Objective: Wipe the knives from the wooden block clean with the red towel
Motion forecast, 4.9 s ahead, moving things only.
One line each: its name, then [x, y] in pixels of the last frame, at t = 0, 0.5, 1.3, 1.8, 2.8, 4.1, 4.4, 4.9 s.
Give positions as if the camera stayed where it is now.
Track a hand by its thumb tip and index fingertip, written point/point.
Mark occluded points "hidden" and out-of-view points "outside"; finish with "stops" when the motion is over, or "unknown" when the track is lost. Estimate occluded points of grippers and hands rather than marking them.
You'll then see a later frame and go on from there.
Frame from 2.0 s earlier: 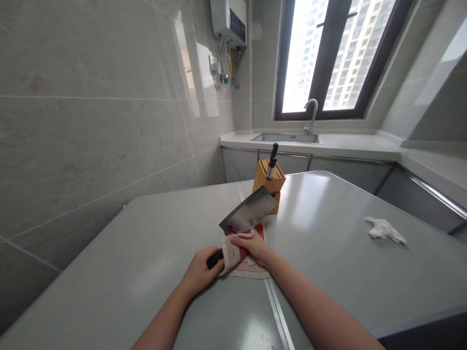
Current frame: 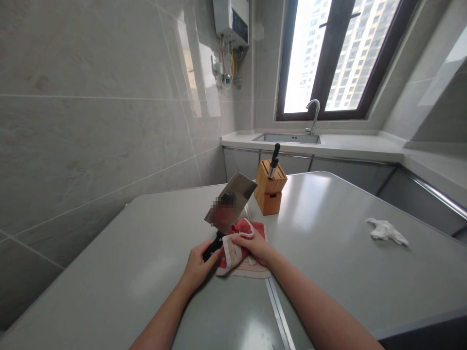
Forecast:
steel cleaver with black handle: [228, 208] [243, 217] [244, 217] [244, 217] [243, 216] [242, 216] [241, 216] [234, 211]
left hand: [220, 250]/[218, 255] [227, 258]/[224, 262] [227, 260]/[228, 258] [227, 259]/[226, 259] [225, 258]/[226, 258] [226, 258]/[226, 258] [226, 256]/[225, 256] [222, 251]/[218, 258]
right hand: [235, 239]/[234, 233] [233, 251]/[230, 238] [234, 243]/[232, 238] [234, 244]/[232, 238] [234, 243]/[232, 241] stops

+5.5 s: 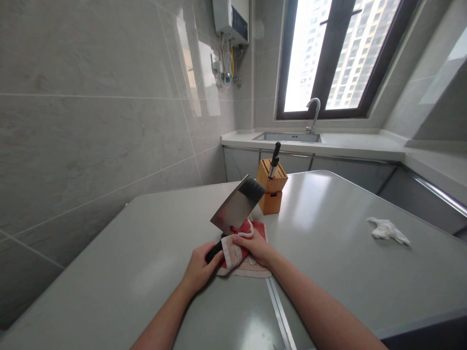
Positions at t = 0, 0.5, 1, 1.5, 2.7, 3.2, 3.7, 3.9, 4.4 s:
steel cleaver with black handle: [235, 210] [242, 213] [249, 210] [249, 209] [241, 201] [244, 204] [243, 204] [244, 205] [250, 204]
red and white towel: [240, 255] [233, 262] [234, 258] [233, 261] [230, 264] [231, 264] [232, 262] [232, 262] [234, 259]
left hand: [223, 251]/[221, 257] [222, 249]/[226, 258] [221, 248]/[223, 257] [226, 258]/[227, 258] [223, 255]/[220, 256] [226, 257]/[221, 261] [228, 257]/[231, 251] [225, 253]/[227, 255] [226, 258]/[226, 253]
right hand: [234, 240]/[232, 230] [225, 247]/[222, 238] [231, 238]/[228, 231] [230, 240]/[226, 233] [223, 252]/[222, 236] [225, 250]/[224, 238] [227, 245]/[226, 238] [228, 244]/[225, 236] [233, 237]/[231, 237]

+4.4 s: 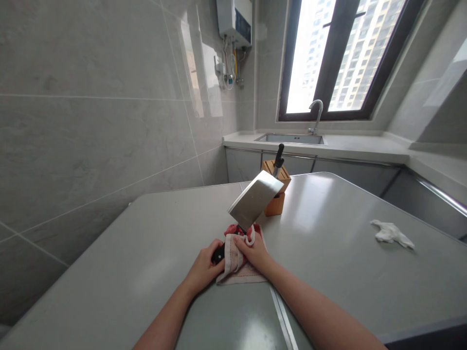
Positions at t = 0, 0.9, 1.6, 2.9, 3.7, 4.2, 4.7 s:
steel cleaver with black handle: [252, 205] [231, 198] [226, 196] [227, 198] [235, 200] [238, 206] [239, 205]
left hand: [229, 258]/[228, 253] [230, 261]/[236, 249] [230, 259]/[235, 252] [230, 264]/[234, 249] [230, 265]/[221, 262] [229, 266]/[234, 249] [231, 261]/[235, 250]
right hand: [236, 238]/[234, 238] [228, 248]/[227, 232] [225, 258]/[227, 242] [226, 260]/[226, 244] [230, 245]/[229, 235] [232, 240]/[230, 234] [232, 242]/[231, 240]

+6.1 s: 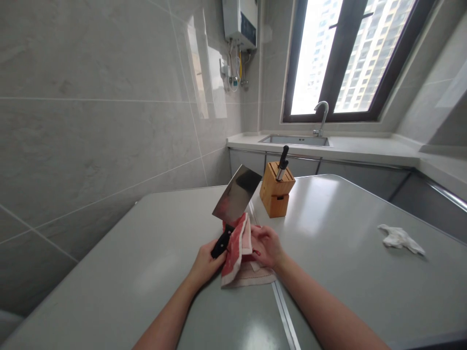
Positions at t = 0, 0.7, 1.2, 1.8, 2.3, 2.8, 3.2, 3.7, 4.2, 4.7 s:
steel cleaver with black handle: [235, 201] [249, 207] [253, 211] [252, 209] [237, 202] [242, 206] [253, 211] [253, 212] [250, 210] [248, 207]
left hand: [227, 252]/[228, 248] [231, 255]/[230, 257] [231, 259]/[235, 249] [229, 259]/[231, 256] [227, 252]/[226, 251] [228, 256]/[229, 257] [230, 261]/[234, 258] [231, 258]/[233, 258] [231, 255]/[229, 258] [230, 254]/[227, 258]
right hand: [254, 231]/[241, 227] [240, 239]/[239, 232] [241, 234]/[240, 228] [242, 233]/[240, 228] [243, 232]/[243, 229] [244, 232]/[240, 228] [243, 235]/[241, 234] [243, 233]/[240, 231] stops

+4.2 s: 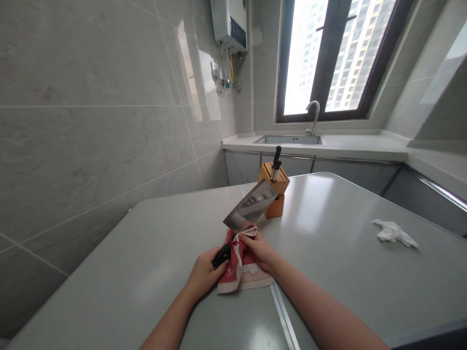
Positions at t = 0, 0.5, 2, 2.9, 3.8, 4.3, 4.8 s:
right hand: [240, 235]/[238, 231] [240, 234]/[238, 230] [231, 251]/[231, 241] [231, 248]/[233, 246] [228, 253]/[228, 245] [228, 256]/[230, 248] [229, 252]/[231, 249]

